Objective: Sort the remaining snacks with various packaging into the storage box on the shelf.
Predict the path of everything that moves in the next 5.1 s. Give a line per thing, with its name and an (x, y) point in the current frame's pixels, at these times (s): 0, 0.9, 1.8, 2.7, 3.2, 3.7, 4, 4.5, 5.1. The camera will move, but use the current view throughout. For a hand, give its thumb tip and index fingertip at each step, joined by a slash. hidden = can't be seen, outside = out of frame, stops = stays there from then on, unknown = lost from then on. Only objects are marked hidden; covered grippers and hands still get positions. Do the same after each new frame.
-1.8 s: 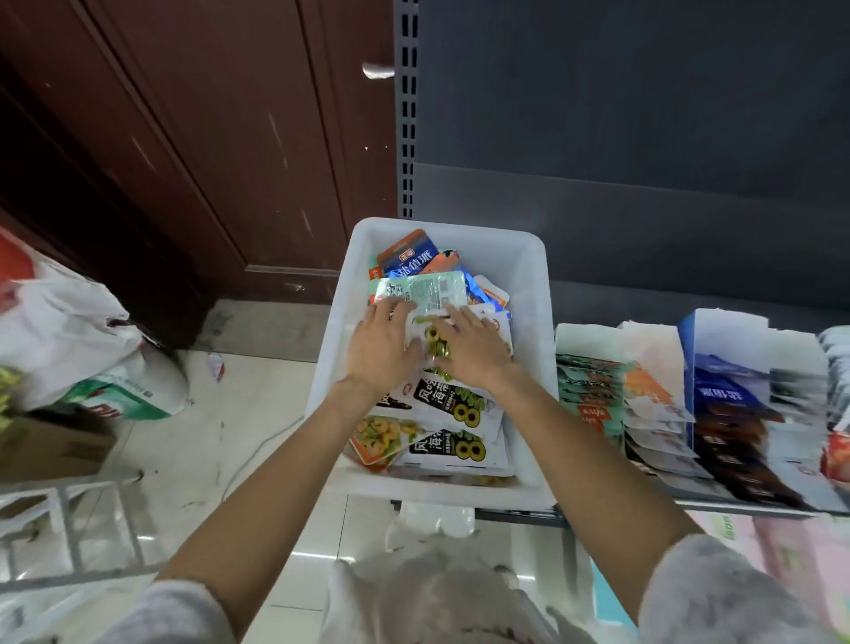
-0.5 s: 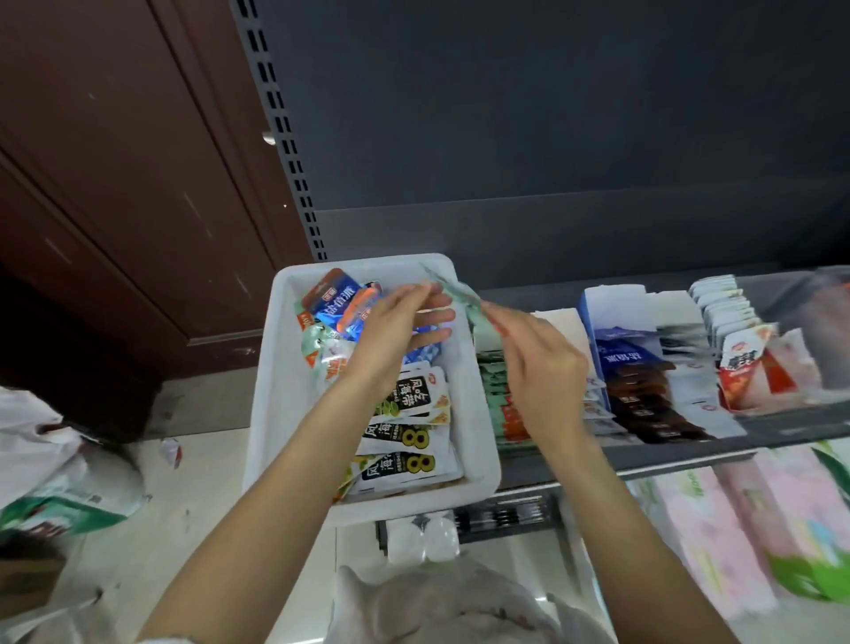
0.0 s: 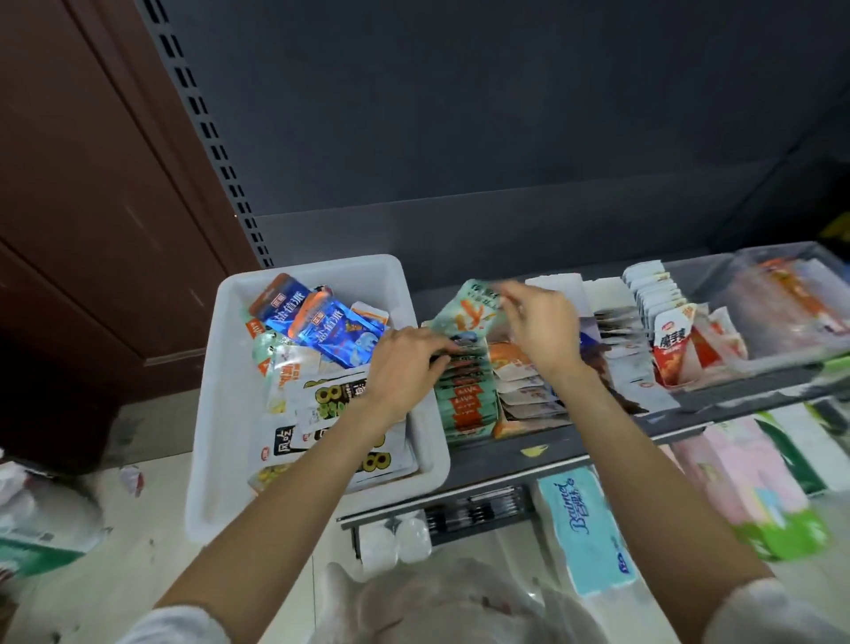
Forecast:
green snack packet: (467, 312) (450, 326) stops
white and black kelp packet: (335, 394) (338, 398) (386, 347) (712, 263) (634, 286) (622, 291) (622, 291) hidden hidden
blue snack pouch with orange top: (337, 331) (337, 331) (337, 331) (337, 331) (337, 331) (337, 331) (337, 331) (327, 327) (347, 300)
left hand: (448, 350)/(458, 340) (331, 403)/(320, 367) (361, 360)/(360, 337) (621, 318)/(616, 302) (613, 318)/(610, 312) (587, 312)/(580, 305) (397, 395)/(394, 385) (290, 385)/(281, 357) (287, 339)/(273, 312)
right hand: (506, 297)/(494, 283) (362, 393)/(351, 368) (432, 353)/(427, 336) (760, 271)/(744, 263) (650, 268)/(645, 265) (666, 279)/(644, 262) (513, 359)/(488, 363) (335, 350)/(339, 320) (345, 312)/(351, 313)

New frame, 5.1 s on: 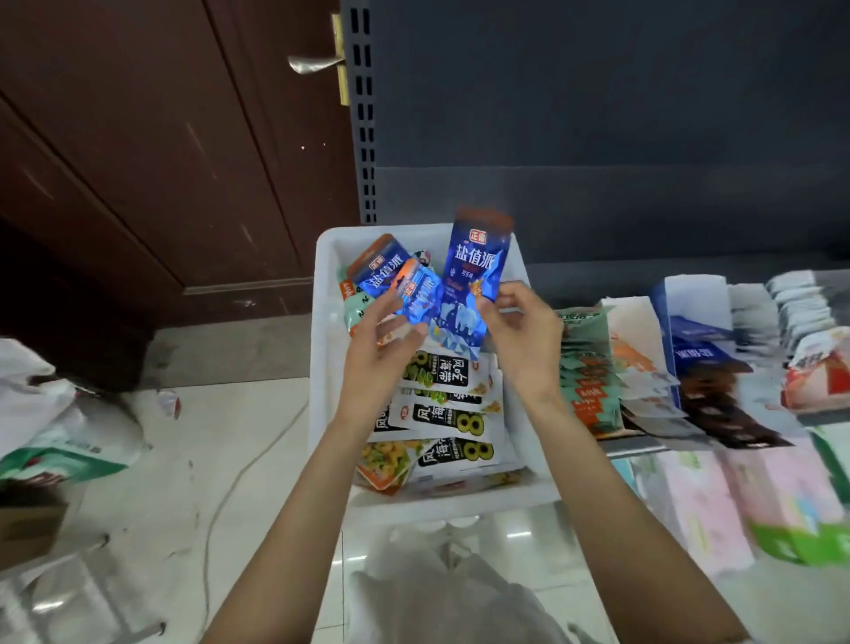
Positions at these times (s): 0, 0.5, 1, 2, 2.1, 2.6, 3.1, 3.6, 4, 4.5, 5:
blue snack pouch with orange top: (471, 279) (515, 308) (771, 312) (690, 336) (702, 322) (702, 322) (702, 322) (702, 322) (702, 322) hidden hidden
blue snack pouch with orange top: (420, 293) (453, 301) (489, 310) (489, 310) (489, 310) (432, 301) (446, 290) (793, 286) (793, 267) (731, 286) (708, 308)
left hand: (423, 324)/(404, 289) (502, 302)/(504, 315) (783, 288)/(800, 255) (696, 344)/(702, 308) (683, 333)/(697, 296) (398, 339)/(392, 322) (442, 313)/(426, 301) (731, 285)/(737, 283) (763, 261)/(761, 258) (701, 290)/(693, 275) (696, 300)/(694, 287)
right hand: (478, 296)/(484, 298) (591, 328)/(591, 303) outside (702, 315)/(714, 310) (740, 309)/(752, 294) (459, 300)/(450, 286) (467, 291)/(467, 289) (831, 294)/outside (833, 269)/(846, 255) (772, 286)/(767, 276) (750, 295)/(731, 296)

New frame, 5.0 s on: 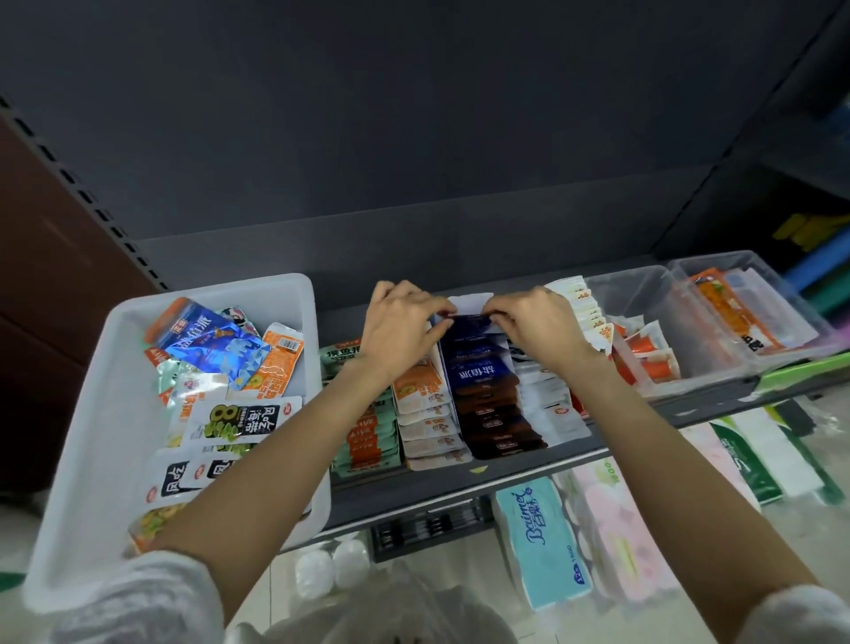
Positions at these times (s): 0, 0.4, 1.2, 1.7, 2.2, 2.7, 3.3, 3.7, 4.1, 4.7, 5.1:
white and black kelp packet: (243, 421) (243, 421) (233, 418) (249, 388) (312, 377) (633, 343) (549, 287) (525, 320) (523, 307) stops
white and black kelp packet: hidden hidden hidden (251, 430) (251, 430) (251, 430) (251, 430) (251, 430) (251, 430) (251, 430) (221, 404)
left hand: (449, 319)/(448, 307) (425, 329)/(434, 312) (215, 451)/(194, 410) (213, 429)/(201, 386) (262, 366)/(260, 343) (540, 327)/(542, 304) (525, 352)/(534, 342) (530, 348)/(534, 333) (352, 400)/(343, 395) (251, 481)/(208, 442) (234, 427)/(166, 384)
right hand: (498, 308)/(489, 311) (482, 317)/(467, 301) (233, 438)/(253, 392) (259, 397)/(255, 372) (338, 398)/(372, 361) (692, 362)/(693, 353) (577, 262)/(559, 254) (543, 320)/(519, 316) (448, 358)/(425, 359) (262, 461)/(241, 400) (247, 389)/(232, 373)

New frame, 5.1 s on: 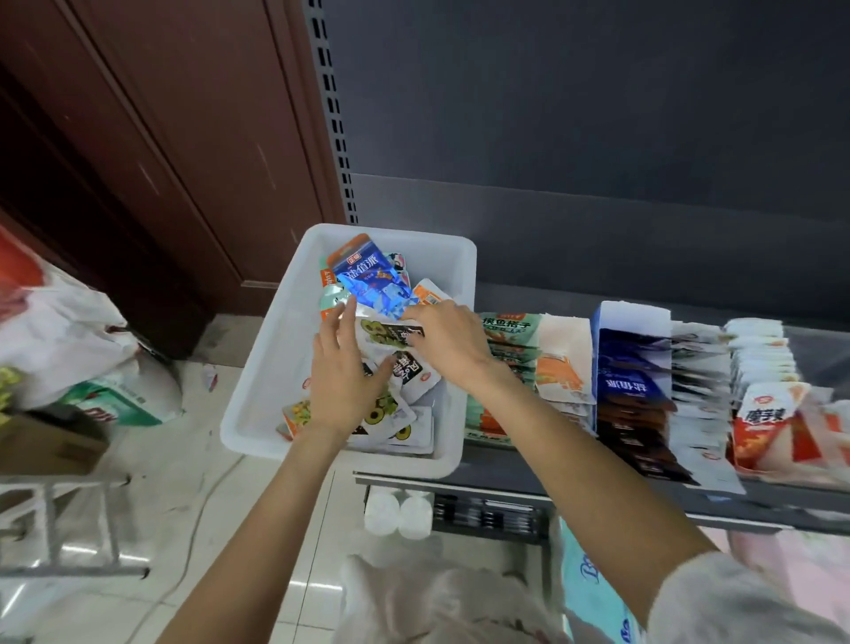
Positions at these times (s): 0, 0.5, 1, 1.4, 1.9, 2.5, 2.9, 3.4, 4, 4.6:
white and black kelp packet: (392, 333) (719, 345) (792, 330) (700, 344) (701, 329) (701, 329) (701, 329) hidden hidden hidden
white and black kelp packet: (382, 409) (382, 409) (382, 409) (382, 409) (374, 397) (364, 383) (377, 321) (656, 320) outside (706, 339)
left hand: (392, 357)/(352, 302) (642, 318)/(644, 273) (708, 361)/(705, 350) (704, 366)/(709, 349) (481, 337)/(474, 331) (357, 379)/(339, 351) (352, 333)/(343, 331) (617, 318)/(621, 308) (712, 358)/(719, 336) (692, 369)/(708, 353)
right hand: (414, 327)/(402, 309) (773, 351)/(765, 348) (831, 312)/(812, 303) (717, 336)/(698, 333) (610, 318)/(579, 308) (362, 420)/(381, 369) (383, 334)/(396, 312) (689, 318)/(706, 284) outside (723, 333)/(690, 320)

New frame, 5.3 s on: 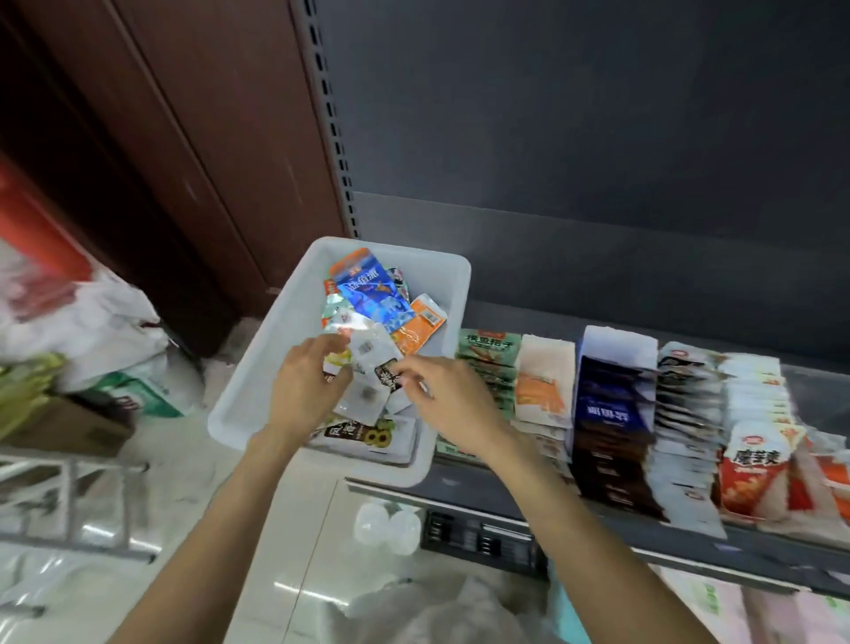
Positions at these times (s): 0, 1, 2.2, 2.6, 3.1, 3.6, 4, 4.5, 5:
white and black kelp packet: hidden (359, 344) (773, 375) (686, 353) (686, 353) (686, 353) (686, 353) (686, 353) hidden
white and black kelp packet: (380, 361) (380, 361) (380, 361) (380, 361) (380, 361) (380, 361) (367, 358) (416, 384) (798, 431)
left hand: (346, 366)/(345, 342) (317, 335)/(310, 314) (701, 360)/(711, 355) (665, 357)/(679, 331) (629, 338)/(641, 320) (335, 386)/(342, 363) (346, 405)/(349, 366) (400, 357)/(413, 342) (690, 365)/(689, 313)
right hand: (404, 375)/(388, 366) (388, 378)/(374, 357) outside/(849, 380) (711, 382)/(704, 348) (687, 370)/(685, 335) (374, 379)/(371, 368) (375, 374)/(388, 351) (423, 356)/(420, 348) outside

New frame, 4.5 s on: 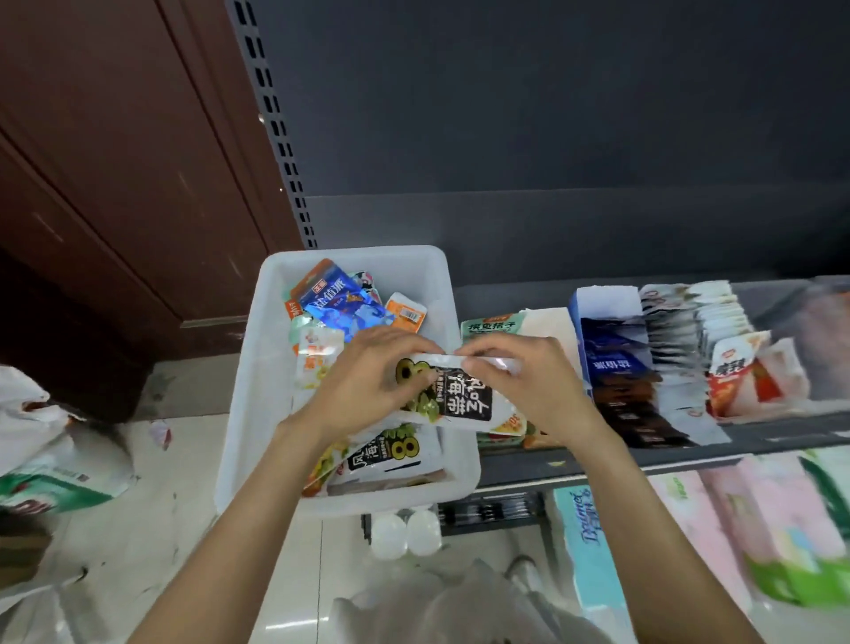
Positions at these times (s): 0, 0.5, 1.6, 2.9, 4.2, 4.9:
white and black kelp packet: (454, 392) (792, 340) (670, 299) stops
white and orange snack packet: (316, 360) (316, 360) (316, 360) (316, 360) (644, 343) (546, 353)
left hand: (438, 369)/(440, 349) (690, 305)/(673, 258) (694, 321)/(691, 305) (333, 375)/(315, 338) (544, 331)/(547, 295) (512, 346)/(508, 324)
right hand: (461, 361)/(454, 354) (847, 356)/outside (696, 293)/(671, 271) (360, 409)/(367, 369) (713, 348)/(693, 352) (561, 364)/(544, 346)

